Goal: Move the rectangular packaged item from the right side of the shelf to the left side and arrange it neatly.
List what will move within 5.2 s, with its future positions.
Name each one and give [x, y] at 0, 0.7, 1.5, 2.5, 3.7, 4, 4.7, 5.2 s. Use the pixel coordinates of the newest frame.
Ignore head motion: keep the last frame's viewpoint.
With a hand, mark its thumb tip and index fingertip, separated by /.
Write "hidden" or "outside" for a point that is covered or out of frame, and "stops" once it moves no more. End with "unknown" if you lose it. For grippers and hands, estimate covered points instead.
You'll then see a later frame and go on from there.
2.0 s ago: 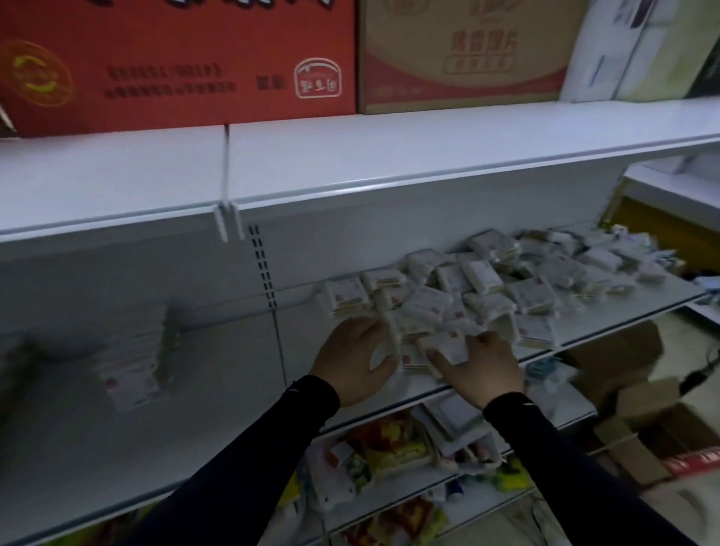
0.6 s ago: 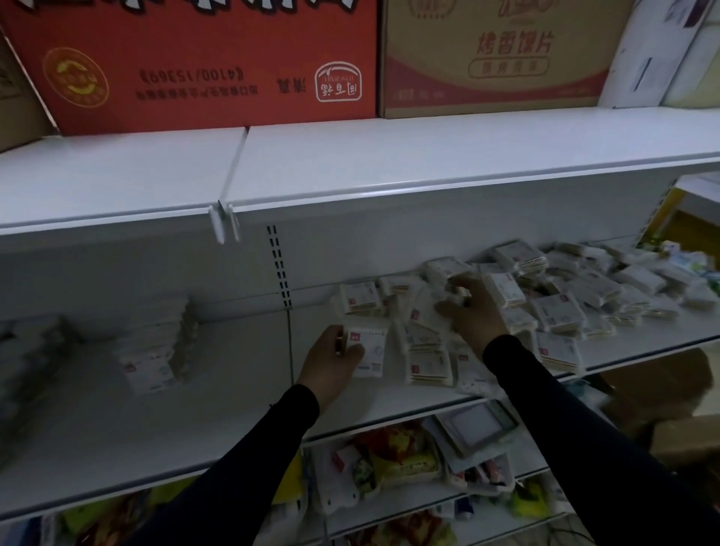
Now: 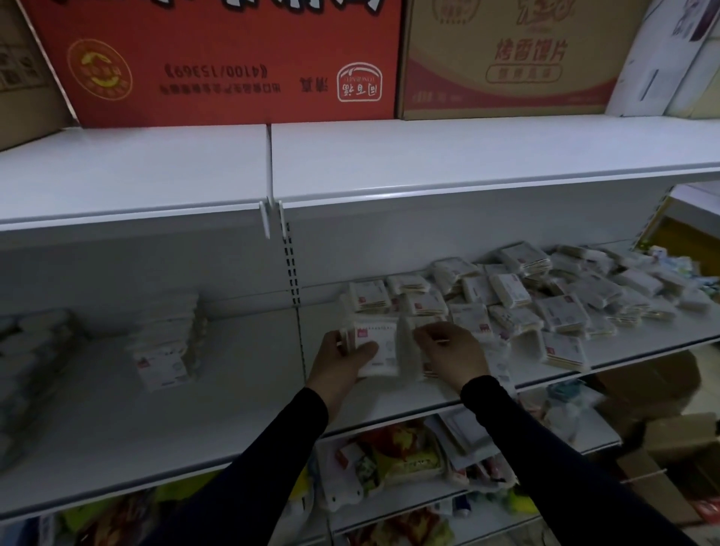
white cotton swab packet: [358, 350] [312, 353] [319, 356] [199, 402] [35, 444] [36, 447] [48, 441] [40, 453]
white cotton swab packet: [377, 347] [327, 350] [329, 356] [210, 398] [44, 442] [46, 446] [58, 436] [56, 448]
white cotton swab packet: [432, 360] [378, 324] [344, 356] [223, 393] outside outside outside [44, 437]
white cotton swab packet: [487, 371] [487, 371] [437, 363] [297, 365] [8, 419] outside stops
left hand: [374, 341]/[359, 333] [324, 342]/[312, 336] [342, 355]/[320, 336] [231, 391]/[209, 376] [61, 442]/[69, 415] [59, 442]/[68, 414] [44, 419]/[60, 405] [21, 435]/[31, 423]
right hand: [415, 329]/[419, 332] [389, 320]/[402, 298] [419, 360]/[428, 371] [304, 354]/[324, 352] [158, 378]/[190, 355] [149, 366]/[174, 370] [118, 404]/[137, 404] [163, 395]/[176, 395]

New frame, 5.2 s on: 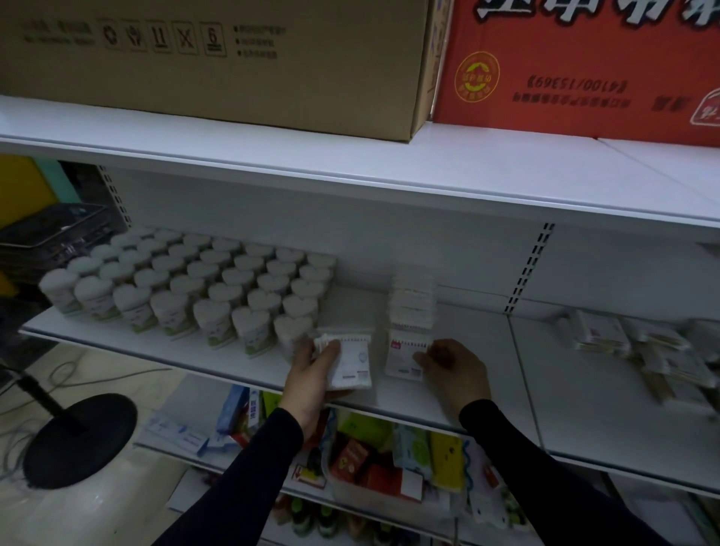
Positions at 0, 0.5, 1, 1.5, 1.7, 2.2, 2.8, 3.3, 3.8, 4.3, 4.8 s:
white cotton swab packet: [335, 360] [336, 360] [347, 358] [353, 358] [346, 357] [347, 363] [357, 365] [405, 372] stops
white cotton swab packet: [349, 361] [351, 362] [369, 371] [399, 360] [411, 366] [404, 360] [407, 361] [407, 352] stops
white cotton swab packet: [407, 356] [408, 350] [409, 337] stops
left hand: [336, 342]/[327, 336] [338, 344]/[336, 334] [361, 347]/[354, 339] [361, 343]/[357, 333] [341, 346]/[338, 335] [342, 353]/[343, 345] [353, 353]/[354, 345] [373, 363]/[377, 348] [385, 391]/[357, 345] [387, 394]/[356, 344] [368, 339]/[363, 310]
right hand: [419, 352]/[427, 356] [417, 347]/[427, 349] [418, 340]/[424, 352] [412, 355]/[421, 349] [423, 361]/[433, 350] [417, 355]/[429, 345] [419, 353]/[438, 340] [413, 364]/[430, 377] [413, 369]/[431, 358] [409, 368]/[429, 358] [448, 354]/[461, 339]

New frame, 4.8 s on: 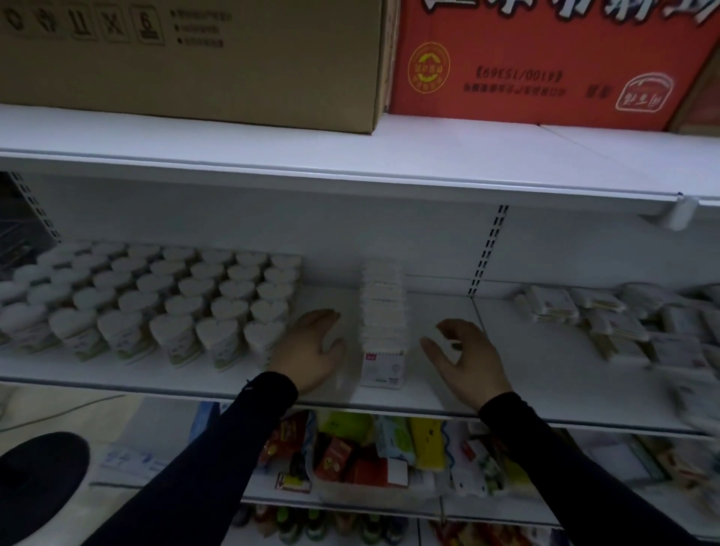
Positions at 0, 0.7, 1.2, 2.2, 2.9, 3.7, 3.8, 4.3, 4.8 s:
white cotton swab packet: hidden hidden [692, 388] [566, 330] [501, 335] [487, 340] [488, 337] [526, 331] [524, 336]
white cotton swab packet: hidden [688, 354] [688, 354] [652, 339] [516, 335] [501, 340] [501, 336] [534, 336] [531, 337]
white cotton swab packet: [550, 302] [550, 302] [550, 302] [550, 302] [550, 299] [534, 316] [533, 308] [541, 327] [532, 335]
left hand: [346, 336]/[336, 308] [589, 346]/[557, 315] [655, 369]/[629, 365] [568, 331]/[563, 322] [518, 337]/[503, 327] [502, 342]/[497, 332] [503, 337]/[496, 328] [560, 318]/[525, 319] [541, 333]/[516, 323]
right hand: [425, 341]/[435, 325] [666, 382]/[693, 368] [675, 388]/[690, 367] [669, 334]/[696, 314] [545, 313]/[547, 296] [538, 304]/[544, 300] [544, 298]/[551, 294] [560, 322]/[557, 326] [612, 324]/[622, 318]

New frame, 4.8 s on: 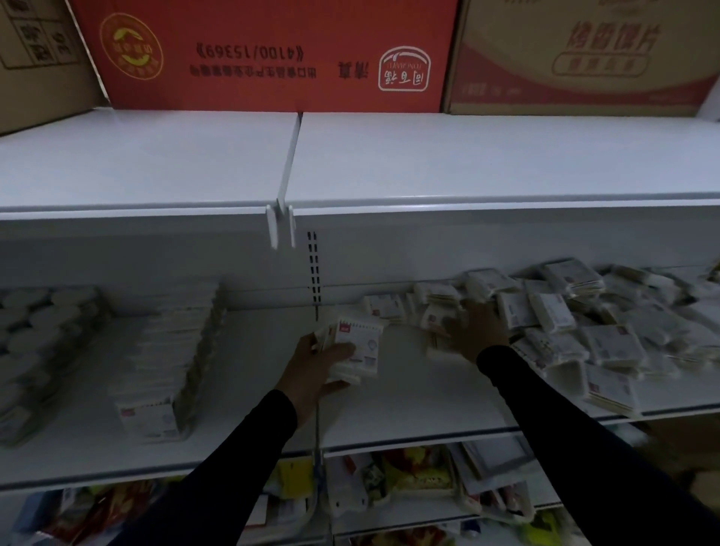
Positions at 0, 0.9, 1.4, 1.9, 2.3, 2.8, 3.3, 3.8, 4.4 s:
white cotton swab packet: [340, 350] [266, 353] [35, 370] [32, 380] [37, 380] [42, 370] [76, 344] [80, 351] [56, 372]
white cotton swab packet: [348, 350] [275, 352] [38, 364] [35, 374] [41, 374] [44, 364] [84, 340] [88, 344] [62, 365]
white cotton swab packet: [358, 344] [287, 342] [49, 353] [46, 364] [52, 365] [56, 355] [112, 331] [225, 279] [245, 305]
white cotton swab packet: [442, 319] [343, 329] [205, 332] [161, 307] [132, 304] [30, 304] stops
left hand: [350, 347]/[338, 335] [278, 349]/[272, 331] [25, 362]/[56, 341] [20, 373]/[53, 357] [22, 374]/[53, 358] [31, 363]/[60, 346] [104, 340]/[106, 319] [68, 334]/[89, 321] [35, 354]/[58, 343]
right hand: [445, 319]/[460, 310] [330, 322]/[353, 307] [259, 325]/[275, 307] [253, 299]/[272, 291] [251, 294]/[269, 288] [254, 280]/[269, 280] [92, 326]/[153, 349] [229, 278]/[255, 300] [246, 305]/[266, 305]

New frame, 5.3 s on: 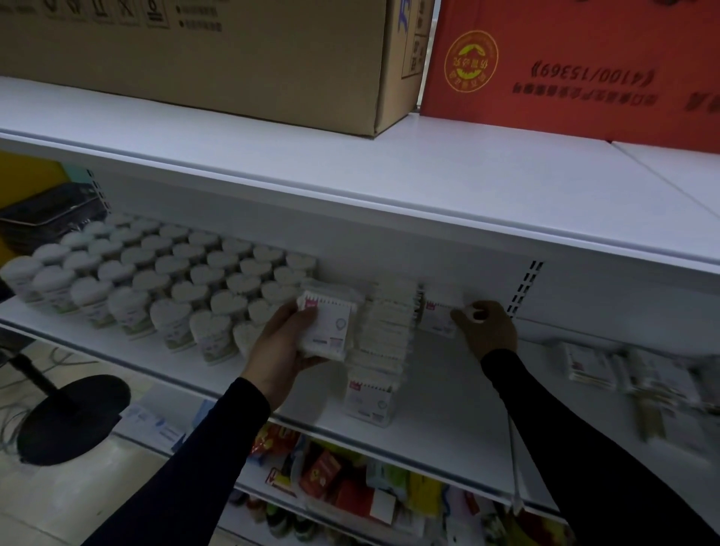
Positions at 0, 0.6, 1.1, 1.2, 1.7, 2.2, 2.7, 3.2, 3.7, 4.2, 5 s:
white cotton swab packet: [319, 329] [373, 304] [347, 313] [340, 316] [327, 321] [339, 320] [410, 320] [468, 325] [440, 333] [441, 336] [433, 334]
white cotton swab packet: [327, 324] [408, 320] [461, 320] [451, 325] [438, 324] [441, 317] stops
left hand: [312, 311]/[321, 303] [405, 304]/[386, 298] [341, 307]/[350, 295] [335, 310]/[341, 297] [319, 314]/[323, 303] [330, 313]/[334, 300] [405, 314]/[408, 300] [355, 410]/[337, 333] [345, 430]/[331, 353] [346, 431]/[331, 352] [562, 378]/[548, 342]
right hand: [453, 310]/[471, 308] [417, 310]/[418, 328] [465, 318]/[481, 313] [456, 322]/[473, 316] [442, 320]/[460, 316] [452, 316]/[475, 311] [415, 311]/[441, 333] [469, 322]/[497, 341] [443, 333]/[459, 339] [447, 335]/[470, 327] [654, 425]/[687, 391]

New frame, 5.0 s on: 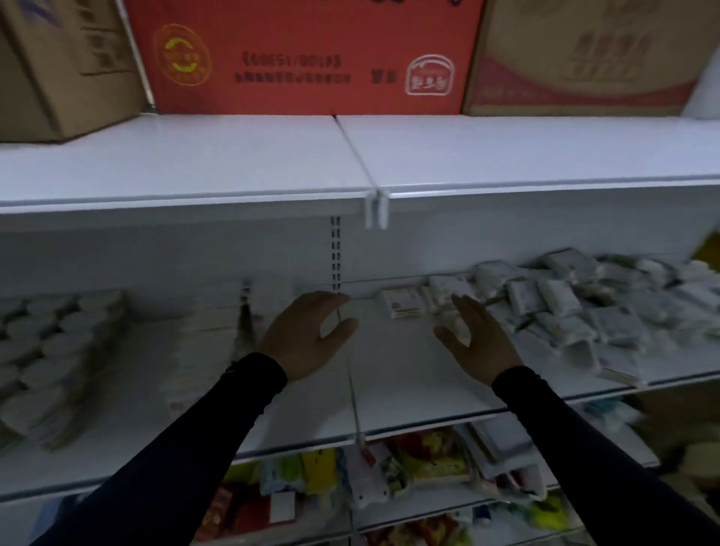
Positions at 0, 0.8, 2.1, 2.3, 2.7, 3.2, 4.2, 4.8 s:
white cotton swab packet: [403, 301] [412, 319] [410, 320] [392, 332] [366, 344] [365, 340] [376, 340] [358, 350]
white cotton swab packet: [452, 326] [465, 326] [421, 324] [397, 328] [370, 339] [369, 336] [381, 334] [362, 343]
white cotton swab packet: [449, 288] [449, 288] [449, 288] [448, 290] [429, 297] [428, 304] [431, 303] [414, 315]
left hand: [354, 319]/[346, 294] [418, 332]/[402, 337] [423, 319]/[425, 315] [400, 325]/[403, 320] [375, 330]/[369, 324] [368, 330]/[374, 326] [380, 329]/[380, 326] [360, 334]/[351, 327]
right hand: [437, 328]/[455, 295] [472, 330]/[471, 330] [434, 313]/[436, 324] [456, 286]/[471, 286] [430, 312]/[435, 290] [428, 318]/[441, 295] [427, 304]/[428, 313] [410, 311]/[418, 303]

